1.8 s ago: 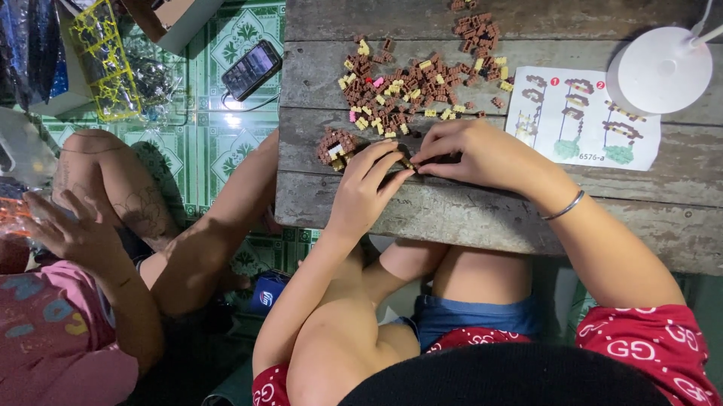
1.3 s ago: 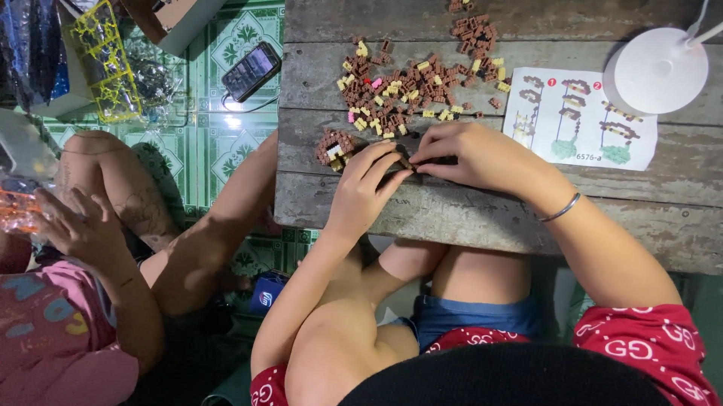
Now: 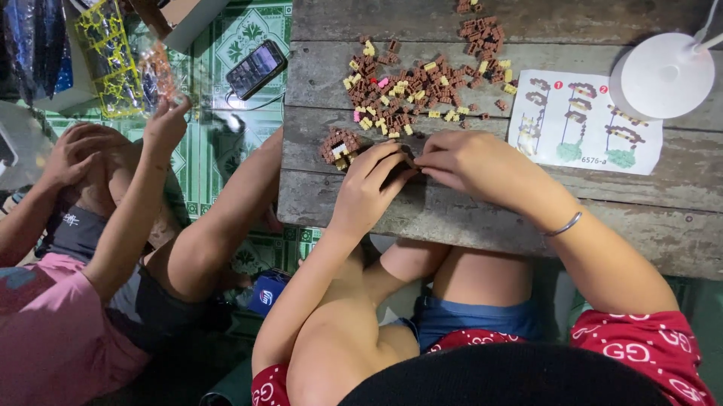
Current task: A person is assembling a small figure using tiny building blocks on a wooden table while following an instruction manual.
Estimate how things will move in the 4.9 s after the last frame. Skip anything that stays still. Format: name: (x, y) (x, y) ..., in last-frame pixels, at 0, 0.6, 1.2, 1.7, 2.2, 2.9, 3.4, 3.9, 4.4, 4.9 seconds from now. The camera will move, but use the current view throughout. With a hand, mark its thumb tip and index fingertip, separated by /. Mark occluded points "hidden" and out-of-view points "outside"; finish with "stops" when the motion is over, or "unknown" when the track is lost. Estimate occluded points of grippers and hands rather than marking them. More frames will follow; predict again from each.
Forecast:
right hand: (426, 169)/(421, 164) (427, 167)/(419, 162) (427, 169)/(418, 164) (424, 170)/(419, 168) (451, 106)/(450, 96) (434, 112)/(437, 106) (438, 165)/(433, 159) (427, 164)/(421, 152) (422, 168)/(416, 157) (424, 170)/(415, 158)

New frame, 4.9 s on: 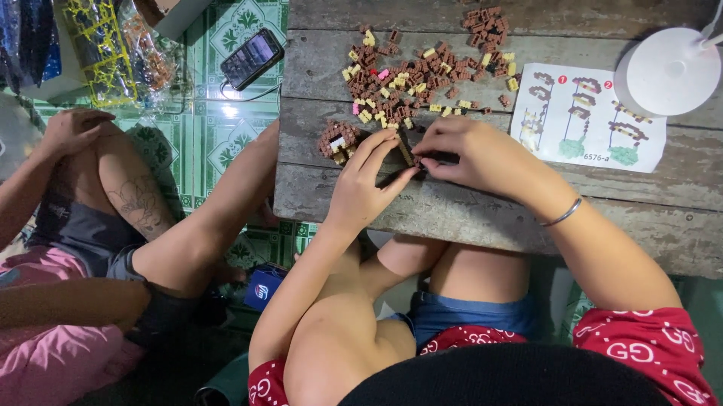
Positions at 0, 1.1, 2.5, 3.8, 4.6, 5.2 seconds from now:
small brown brick: hidden hidden (426, 127) (417, 151) (417, 155) hidden
left hand: (414, 169)/(399, 142) (415, 169)/(399, 142) (413, 169)/(413, 157) stops
right hand: (425, 163)/(416, 151) (417, 128)/(415, 109) (426, 130)/(429, 118) (422, 158)/(423, 143) (421, 154)/(424, 148) (421, 146)/(423, 148)

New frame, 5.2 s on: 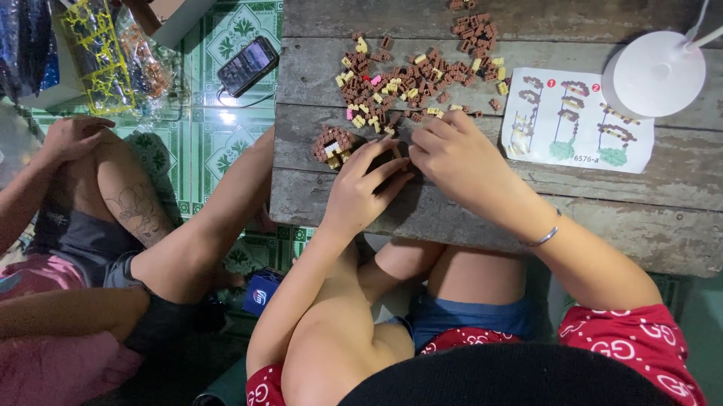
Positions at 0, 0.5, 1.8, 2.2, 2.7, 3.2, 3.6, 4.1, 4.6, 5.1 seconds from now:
small brown brick: hidden hidden (423, 138) (419, 142) (405, 147) (404, 147) (404, 145) (404, 146) hidden hidden
left hand: (406, 172)/(407, 159) (409, 172)/(418, 154) (413, 192)/(399, 141) (405, 185)/(397, 139) (403, 185)/(395, 140) (403, 185)/(395, 142) (403, 185)/(396, 144) (405, 184)/(397, 142) (402, 184)/(395, 145) (405, 183)/(402, 147)
right hand: (417, 149)/(419, 151) (433, 134)/(434, 117) (423, 150)/(424, 124) (421, 148)/(424, 136) (411, 151)/(413, 141) (411, 151)/(410, 140) (411, 150)/(411, 139) (410, 149)/(411, 141) (408, 147)/(410, 146) (402, 120)/(403, 113)

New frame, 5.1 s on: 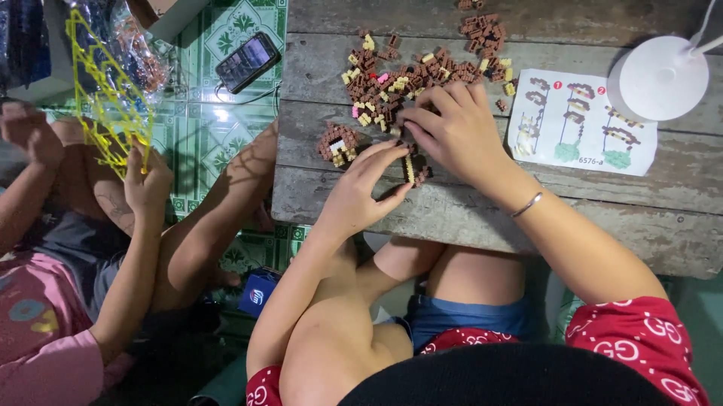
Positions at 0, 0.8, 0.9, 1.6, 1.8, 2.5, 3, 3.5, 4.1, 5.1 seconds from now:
right hand: (407, 120)/(407, 113) (435, 150)/(434, 145) (433, 150)/(433, 142) (420, 158)/(416, 147) (420, 157)/(419, 148) (418, 155)/(415, 152) (408, 119)/(389, 98) (409, 136)/(408, 127) (433, 151)/(430, 137) (427, 160)/(424, 148)

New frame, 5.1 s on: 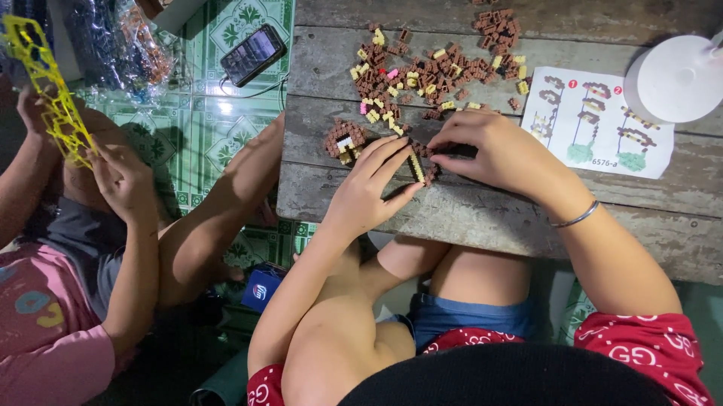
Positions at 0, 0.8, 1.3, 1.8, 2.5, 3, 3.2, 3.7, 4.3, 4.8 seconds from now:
right hand: (435, 159)/(432, 147) (433, 158)/(432, 147) (428, 150)/(426, 153) (453, 135)/(443, 123) (467, 101)/(465, 90) (482, 127)/(484, 114) (470, 129)/(468, 125) (429, 167)/(428, 154) stops

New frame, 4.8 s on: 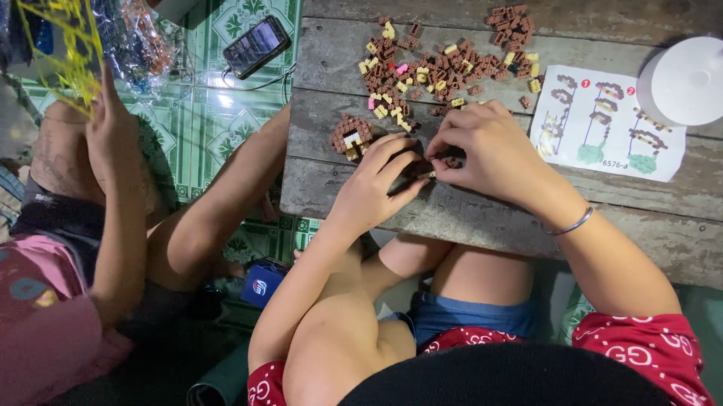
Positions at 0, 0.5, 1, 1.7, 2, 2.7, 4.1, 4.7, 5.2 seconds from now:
brown and yellow block assembly with long yellow strip: (424, 169) (423, 169) (429, 170) (430, 168) (432, 167) (433, 167) (440, 164) (413, 155) (388, 147)
left hand: (423, 179)/(420, 155) (424, 178)/(421, 154) (425, 180)/(425, 157) (426, 178)/(428, 158) (429, 178)/(428, 158) (430, 176)/(428, 159) (424, 178)/(429, 155) (386, 172)/(383, 146) (374, 162)/(361, 137)
right hand: (434, 160)/(437, 151) (433, 158)/(437, 153) (440, 164)/(440, 160) (438, 161)/(445, 152) (442, 163)/(442, 148) (439, 160)/(440, 150) (348, 256)/(330, 207) (390, 195)/(363, 174) (401, 153)/(395, 122)

